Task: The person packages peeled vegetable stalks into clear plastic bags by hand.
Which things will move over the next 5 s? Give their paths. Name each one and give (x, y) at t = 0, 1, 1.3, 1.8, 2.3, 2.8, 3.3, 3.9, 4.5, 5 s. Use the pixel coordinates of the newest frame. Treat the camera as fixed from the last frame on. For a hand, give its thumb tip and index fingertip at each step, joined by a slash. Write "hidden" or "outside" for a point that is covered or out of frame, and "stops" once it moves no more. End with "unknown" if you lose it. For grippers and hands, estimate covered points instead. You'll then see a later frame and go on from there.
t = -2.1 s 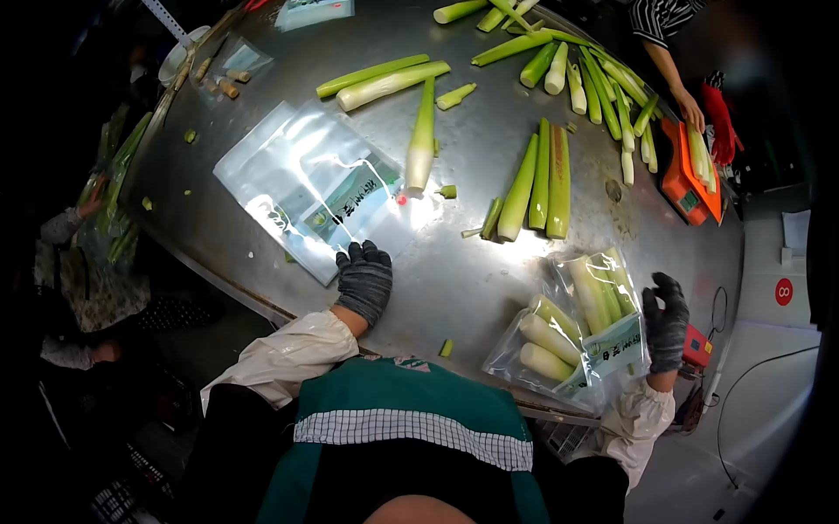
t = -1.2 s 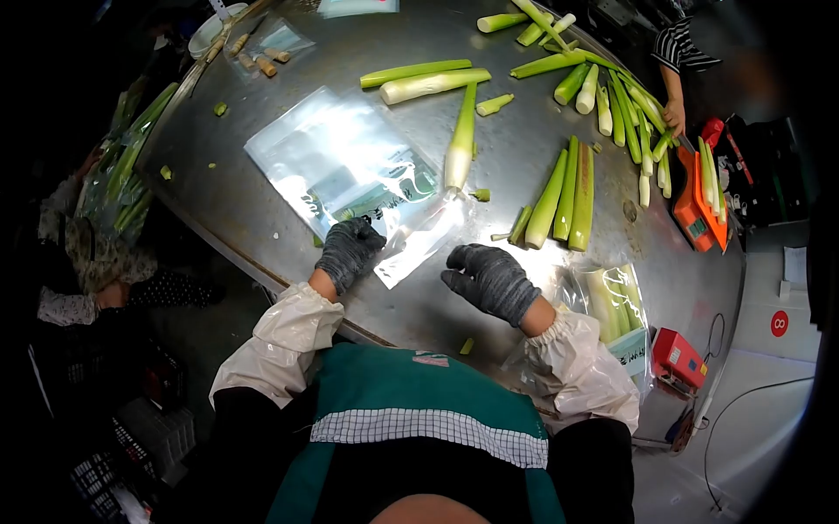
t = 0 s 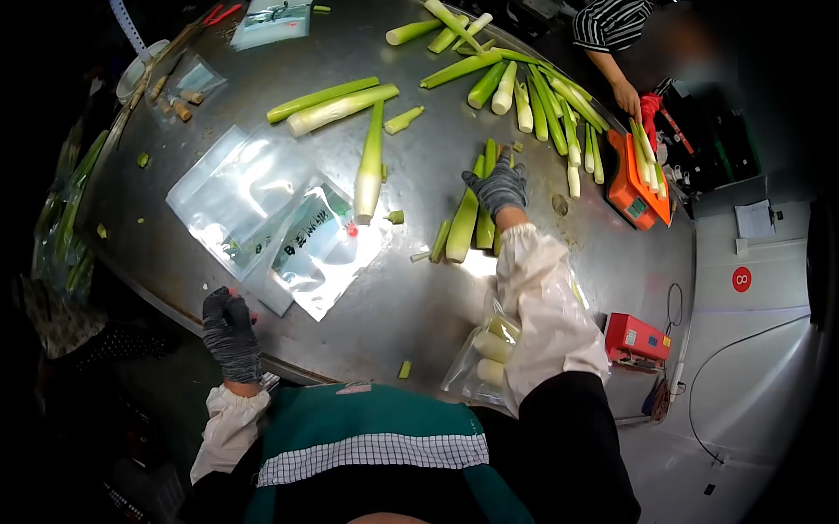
clear plastic bag with green label: (262, 225) (282, 218) (290, 217) (294, 227) (294, 235) (273, 246) (270, 249) (274, 253) (286, 248) (289, 234)
pair of green stalks: (494, 203) (466, 227) (429, 269) (438, 233) (385, 235) (340, 269) (336, 271) (330, 263) (339, 275) (337, 205)
single green stalk: (464, 216) (464, 216) (464, 216) (464, 216) (464, 216) (461, 224) (446, 266) (311, 295) (311, 305) (254, 220)
left hand: (230, 301)/(229, 294) (288, 279)/(277, 286) (311, 285)/(302, 291) (356, 281)/(339, 286) (363, 265)/(355, 264) (319, 292)/(313, 295) (316, 284)/(306, 287) (306, 316)/(297, 308) (300, 325)/(291, 311) (168, 309)/(174, 277)
right hand: (467, 175)/(511, 144) (475, 190)/(470, 190) (470, 240)/(457, 217) (469, 228)/(464, 201) (403, 229)/(383, 222) (456, 201)/(477, 195) (471, 236)/(476, 236) (335, 313)/(323, 312) (347, 257)/(351, 257) (361, 187)/(363, 206)

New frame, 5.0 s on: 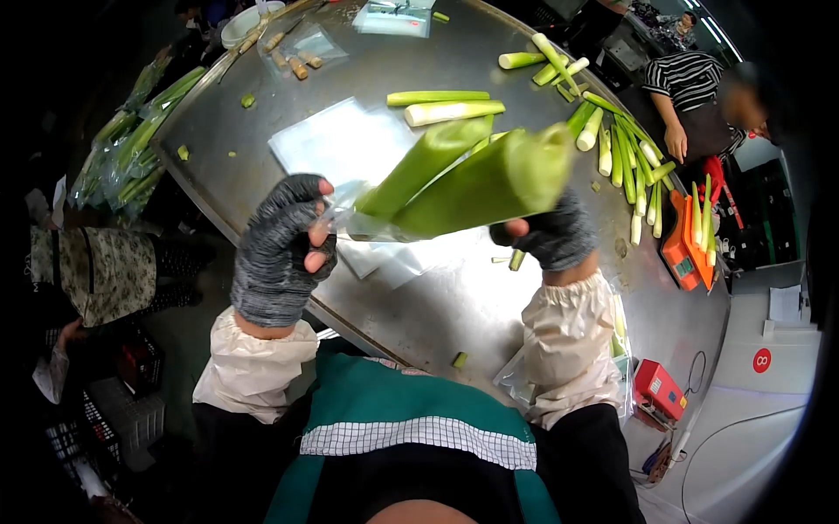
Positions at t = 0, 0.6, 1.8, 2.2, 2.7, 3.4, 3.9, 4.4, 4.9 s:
clear plastic bag with green label: (419, 196) (521, 158) (599, 315) (601, 303) stops
pair of green stalks: (472, 183) (510, 179) (593, 277) (594, 268) stops
single green stalk: (417, 168) (461, 163) (568, 277) stops
clear plastic bag with green label: hidden hidden (415, 199) (395, 195) (385, 190) (375, 181) (363, 181) (301, 141) (282, 124)
tapered white and green stalk: (475, 166) (475, 166) (475, 166) (475, 166) (475, 166) (475, 166) (475, 166) (475, 166) (463, 151)
left hand: (310, 213)/(326, 188) (442, 42)/(483, 29) (593, 351)/(596, 338) (403, 293)/(395, 252) (400, 266)/(399, 259) (390, 259)/(378, 260) (349, 282)/(349, 274) (276, 206)/(268, 202) (252, 197)/(250, 194)
right hand: (518, 170)/(516, 184) (677, 144)/(674, 159) (657, 353)/(656, 351) (663, 296)/(673, 284) (515, 302)/(525, 278) (412, 242)/(413, 261) (381, 251)/(375, 253) (494, 160)/(475, 135) (477, 157)/(467, 131)

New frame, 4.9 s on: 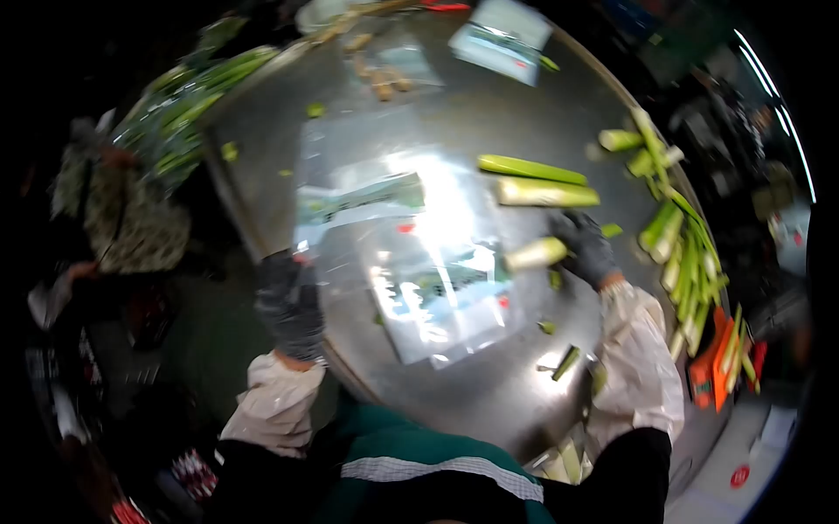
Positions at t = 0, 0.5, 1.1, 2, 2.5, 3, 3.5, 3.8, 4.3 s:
clear plastic bag with green label: (361, 196) (424, 216) (422, 216) (429, 268) (438, 289) (449, 300) (417, 265) (425, 243) (438, 246)
tapered white and green stalk: (548, 250) (552, 216) (544, 220) (489, 328) (463, 336) (471, 348) (480, 311) (473, 304) (467, 297)
thick pale white stalk: (547, 194) (539, 186) (542, 194) (490, 299) (465, 307) (486, 326) (492, 288) (484, 282) (484, 280)
left hand: (305, 268)/(303, 264) (365, 270)/(363, 257) (402, 264)/(396, 253) (440, 299)/(441, 284) (450, 323)/(462, 301) (457, 352)/(461, 336) (470, 336)/(473, 329) (449, 313)/(451, 303) (443, 312)/(441, 305)
right hand: (559, 260)/(558, 229) (564, 220)/(565, 180) (554, 226)/(564, 186) (498, 362)/(520, 314) (450, 377)/(483, 332) (478, 368)/(472, 332) (472, 318)/(498, 258) (515, 289)/(514, 279) (560, 190)/(558, 169)

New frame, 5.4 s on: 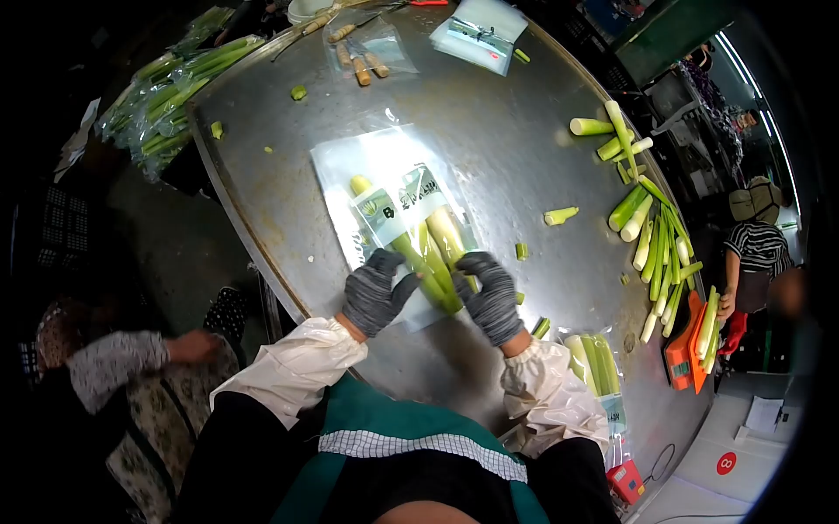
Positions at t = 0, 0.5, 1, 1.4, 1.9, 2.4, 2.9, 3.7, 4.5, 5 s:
clear plastic bag with green label: (404, 216) (405, 215) (456, 237) (603, 268) (605, 327) (592, 394) (563, 393) (591, 410) (579, 397) (580, 409)
tapered white and green stalk: (435, 262) (435, 261) (482, 237) (532, 282) (597, 348) (589, 400) (538, 366) (569, 389) (550, 378) (548, 391)
thick pale white stalk: (454, 249) (454, 249) (513, 225) (550, 266) (594, 323) (604, 387) (555, 353) (579, 373) (559, 361) (559, 375)
slender green stalk: (397, 240) (399, 242) (459, 244) (513, 292) (590, 364) (544, 379) (525, 384) (544, 395) hidden hidden
clear plastic bag with green label: hidden hidden (398, 216) (398, 216) (398, 216) (398, 216) (398, 216) (412, 230) stops
left hand: (416, 271)/(403, 259) (403, 261)/(402, 277) (400, 210)/(404, 236) (515, 233)/(512, 282) (577, 276)/(572, 340) (606, 436)/(601, 447) (504, 375)/(503, 359) (426, 306)/(424, 304) (430, 287)/(425, 288) (426, 286)/(422, 286)
right hand: (458, 274)/(461, 267) (465, 230)/(464, 235) (550, 209)/(539, 223) (688, 290)/(676, 305) (700, 298)/(684, 298) (655, 404)/(662, 396) (637, 413)/(633, 417) (537, 389)/(547, 374) (521, 340)/(527, 327) (518, 355)/(522, 344)

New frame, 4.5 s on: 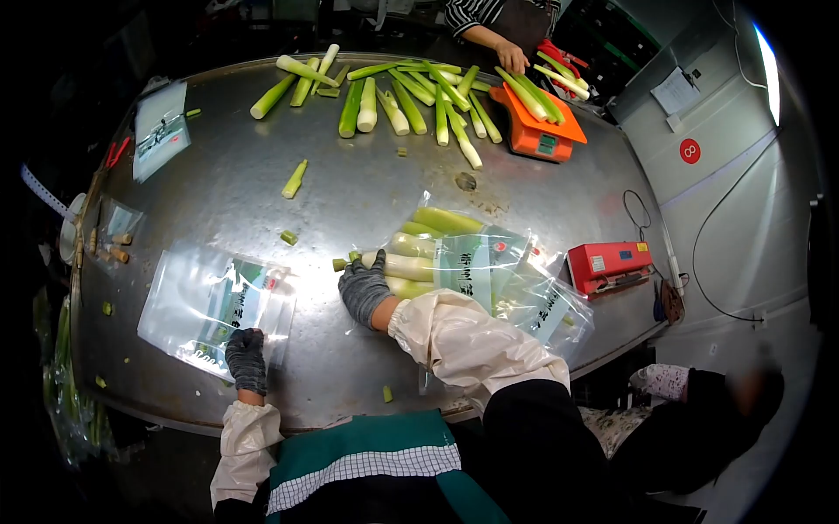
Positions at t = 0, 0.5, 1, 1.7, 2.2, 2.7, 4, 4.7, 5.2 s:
clear plastic bag with green label: (448, 271) (464, 277) (465, 292) stops
thick pale white stalk: (404, 266) (418, 274) stops
left hand: (259, 332)/(256, 336) (256, 334)/(252, 338) (252, 340)/(251, 342) (255, 342)/(255, 342) (262, 343)/(256, 345) (263, 354)/(257, 352) (214, 355)/(207, 349) (217, 366)/(211, 361) (217, 365)/(211, 357)
right hand: (354, 289)/(351, 275) (365, 301)/(364, 289) (279, 331)/(308, 332) (270, 325)/(281, 341) (280, 336)/(282, 346) (282, 341)/(288, 353) (277, 352)/(285, 362) stops

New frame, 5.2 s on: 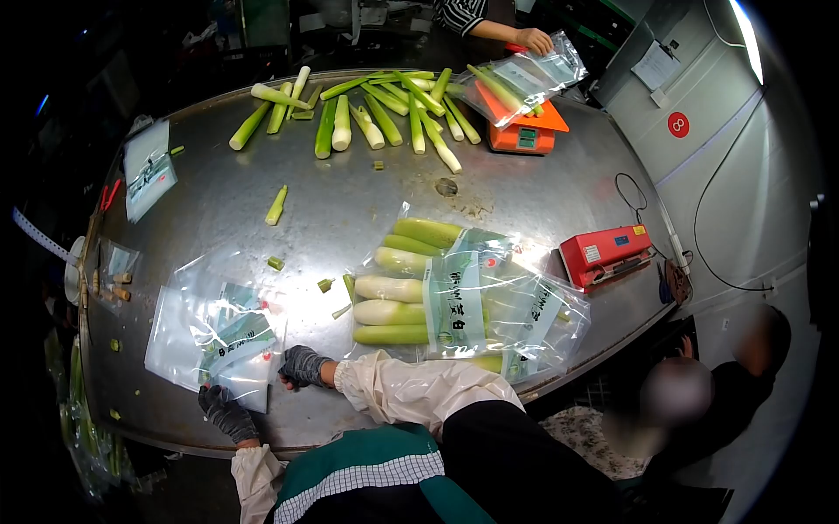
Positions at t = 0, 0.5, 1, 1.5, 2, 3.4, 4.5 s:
right hand: (279, 372)/(284, 379) (279, 374)/(283, 379) (279, 371)/(284, 378) (279, 369)/(283, 377) (278, 370)/(282, 377) (278, 369)/(283, 378) (321, 320)/(327, 313)

